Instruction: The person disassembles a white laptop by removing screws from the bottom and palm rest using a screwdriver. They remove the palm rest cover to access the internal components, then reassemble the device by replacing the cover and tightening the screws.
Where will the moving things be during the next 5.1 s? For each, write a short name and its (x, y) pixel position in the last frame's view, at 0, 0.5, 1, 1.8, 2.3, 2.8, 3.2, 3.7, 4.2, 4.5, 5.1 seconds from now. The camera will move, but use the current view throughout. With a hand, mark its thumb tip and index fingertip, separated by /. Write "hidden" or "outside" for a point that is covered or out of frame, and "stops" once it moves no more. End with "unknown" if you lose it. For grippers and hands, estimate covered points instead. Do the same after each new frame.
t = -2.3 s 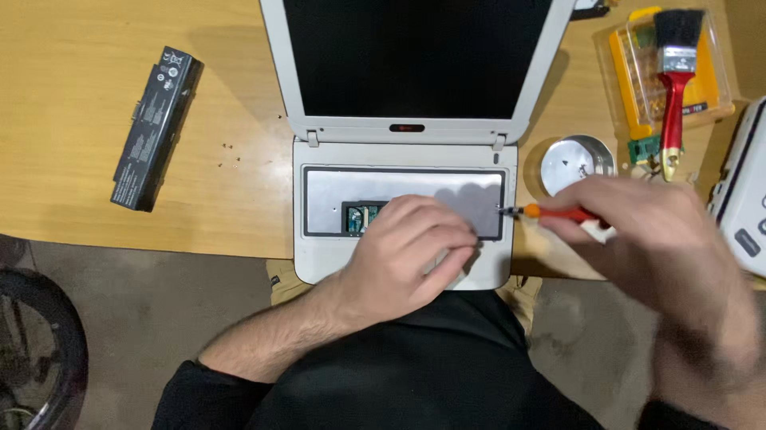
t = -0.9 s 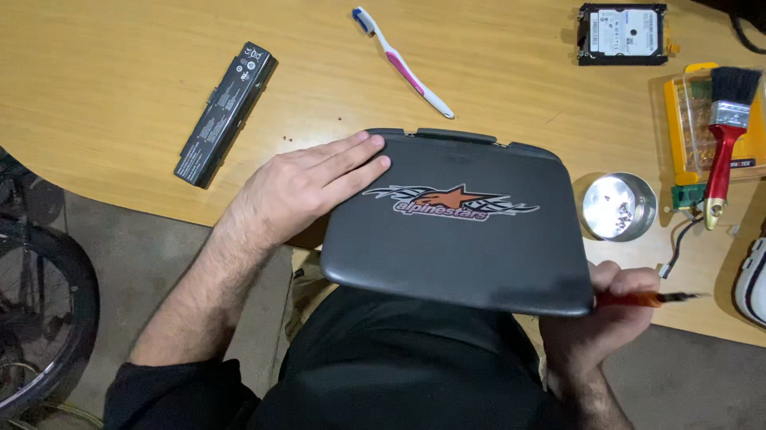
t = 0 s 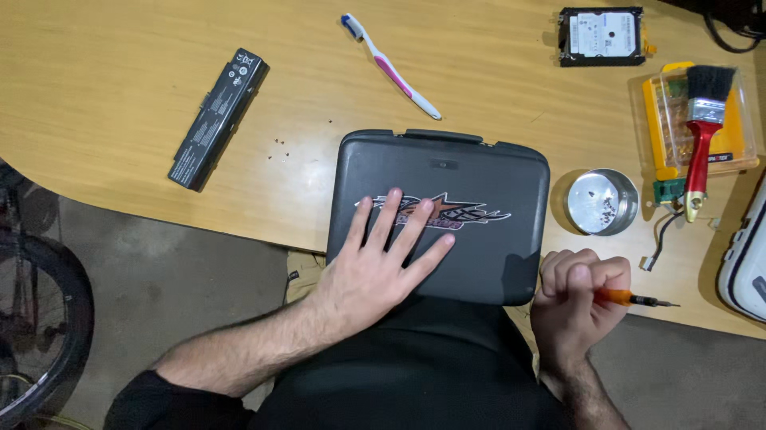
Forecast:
small white and dark gray laptop: (438, 217) (379, 166) (409, 224) (435, 218) stops
orange-red screwdriver: (620, 297) (516, 299) (519, 296) (632, 271) (626, 215) (590, 189) (579, 175) (562, 153) (515, 163) (518, 161) (505, 166)
white and pink toothbrush: (390, 69) (390, 69) (390, 69) (390, 69) (390, 69) (390, 69) (390, 69) (390, 69) (390, 69) (390, 69) (443, 36)
bunch of tiny screws: (279, 148) (279, 148) (279, 148) (279, 148) (279, 148) (277, 139) (275, 130) hidden hidden hidden (414, 80)
left hand: (412, 251)/(450, 234) (385, 282)/(387, 250) (339, 280)/(342, 252) (274, 220)/(267, 224) (283, 166)/(255, 131) (286, 136)/(285, 132) (218, 101)/(231, 69) (298, 41)/(321, 21) (329, 6)/outside outside outside
right hand: (575, 263)/(583, 288) (476, 284)/(503, 295) (462, 304)/(515, 294) (585, 244)/(596, 259) (595, 199)/(607, 219) (565, 165)/(571, 179) (544, 173)/(542, 188) (517, 135)/(543, 158) (474, 152)/(518, 162) (468, 156)/(520, 162) (469, 149)/(508, 161)

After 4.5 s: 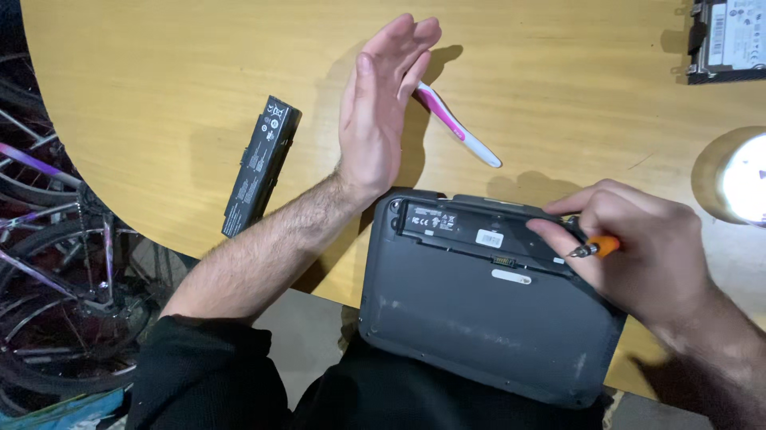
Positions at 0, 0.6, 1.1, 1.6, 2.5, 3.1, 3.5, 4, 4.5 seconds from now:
small white and dark gray laptop: (494, 296) (494, 296) (494, 296) (494, 296) (494, 296) (474, 301) (480, 296) (474, 275) (474, 275)
orange-red screwdriver: (601, 246) (580, 249) (508, 140) (555, 118) (618, 77) (502, 265) (581, 166) (531, 104) (524, 110)
white and pink toothbrush: (440, 110) (491, 98) (483, 79) (495, 65) stops
left hand: (361, 60)/(409, 20) (449, 13)/outside (421, 50)/(430, 55) (448, 167)/(435, 126) (444, 115)/(423, 122) (468, 222)/(458, 197) (469, 232)/(477, 206) (450, 161)/(442, 161) (446, 134)/(418, 141)
right hand: (531, 228)/(602, 250) (532, 219)/(586, 244) (481, 156)/(520, 153) (534, 132)/(560, 118) (578, 83)/(578, 85) (471, 253)/(482, 227) (546, 159)/(554, 152) (503, 106)/(502, 102) (493, 116)/(505, 106)

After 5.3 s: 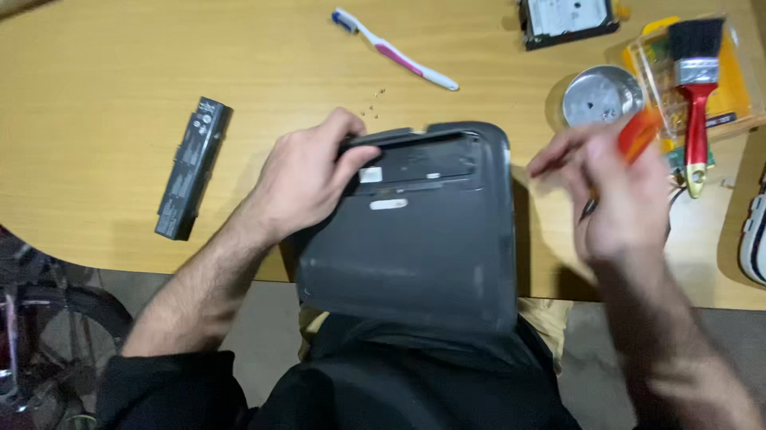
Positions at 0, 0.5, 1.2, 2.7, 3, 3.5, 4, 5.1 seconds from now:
small white and dark gray laptop: (405, 229) (351, 285) (353, 257) (389, 233) (387, 222) stops
orange-red screwdriver: (631, 146) (465, 323) (392, 324) (548, 315) (545, 309) (526, 222) (525, 224) (517, 227)
left hand: (373, 147)/(358, 139) (242, 159)/(285, 155) (246, 191)/(262, 176) (179, 99)/(230, 127) (246, 118)/(236, 92) (423, 311)/(411, 242) stops
right hand: (582, 136)/(558, 151) (411, 358)/(443, 320) (372, 324)/(396, 322) (477, 320)/(528, 281) (477, 319)/(533, 297) (517, 220)/(533, 207) (507, 217)/(529, 213) (496, 219)/(509, 202)

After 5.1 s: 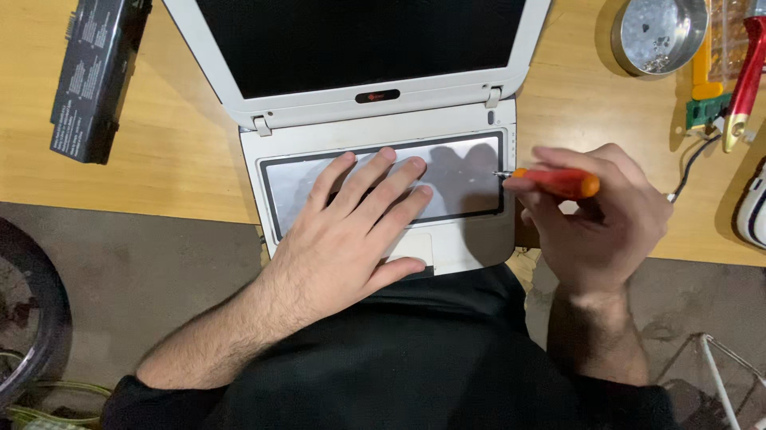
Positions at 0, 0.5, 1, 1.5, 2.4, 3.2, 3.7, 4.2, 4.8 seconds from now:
orange-red screwdriver: (551, 180) (554, 165) (553, 178) (560, 169) (609, 182) (631, 174) (639, 155) (632, 164) (565, 260)
left hand: (425, 266)/(423, 191) (424, 266)/(423, 193) (426, 265)/(423, 192) (418, 248)/(404, 200) (380, 234)/(364, 218) (416, 235)/(419, 193) (429, 224)/(438, 172) (328, 249)/(328, 220) (372, 245)/(360, 224)
right hand: (522, 168)/(550, 150) (566, 166)/(580, 125) (547, 178)/(563, 160) (594, 173)/(559, 131) (671, 200)/(642, 147) (600, 158)/(639, 152) (614, 139)/(607, 136) (611, 147)/(588, 139) (541, 239)/(536, 237)

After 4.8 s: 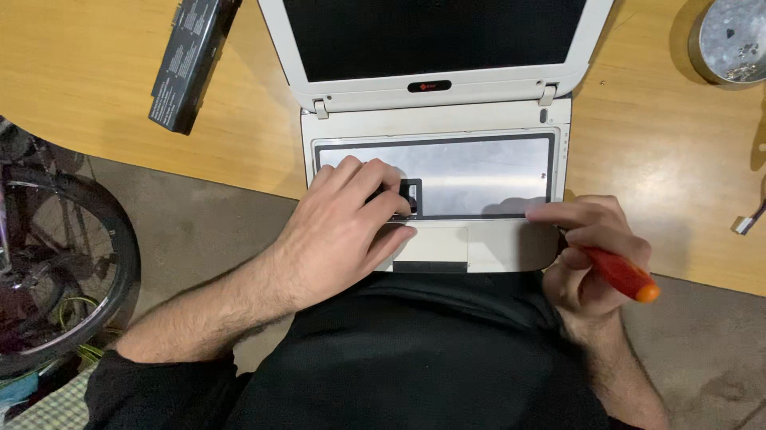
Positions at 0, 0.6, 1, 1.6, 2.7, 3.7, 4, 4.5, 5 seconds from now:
orange-red screwdriver: (613, 268) (619, 279) (620, 276) (620, 277) (581, 175) (572, 157) stops
silver cover plate with dark border: (433, 177) (432, 176) (433, 178) (435, 179) (415, 236) (443, 227) (421, 227) (393, 225) (376, 204)
green RAM module: outside outside outside outside outside (692, 160) (630, 191) (523, 193) (321, 144)
left hand: (410, 231)/(401, 209) (413, 232)/(404, 215) (409, 232)/(406, 212) (412, 227)/(404, 210) (362, 253)/(391, 236) (431, 263)/(437, 231) (380, 247)/(377, 227) (338, 194)/(322, 180) (327, 177)/(319, 164)
right hand: (587, 243)/(582, 241) (590, 258)/(587, 245) (592, 255)/(592, 242) (596, 253)/(589, 243) (563, 184)/(597, 198) (617, 204)/(644, 175) (651, 206)/(630, 189) (572, 204)/(564, 203) (351, 186)/(383, 192)

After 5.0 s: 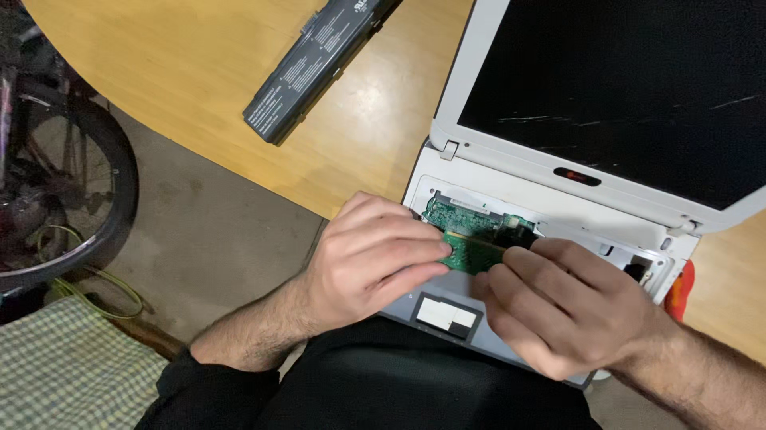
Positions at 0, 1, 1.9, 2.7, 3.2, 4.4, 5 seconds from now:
green RAM module: (474, 253) (475, 216) (473, 214) (471, 212) (456, 190) stops
left hand: (448, 267)/(443, 251) (439, 224)/(439, 214) (447, 228)/(427, 100) (443, 219)/(416, 105) (423, 211)/(411, 137) (598, 330)/(614, 306) (602, 306)/(619, 284)
right hand: (470, 284)/(506, 303) (502, 247)/(503, 244) (489, 242)/(507, 238) (510, 243)/(532, 254) (472, 262)/(486, 250) outside outside

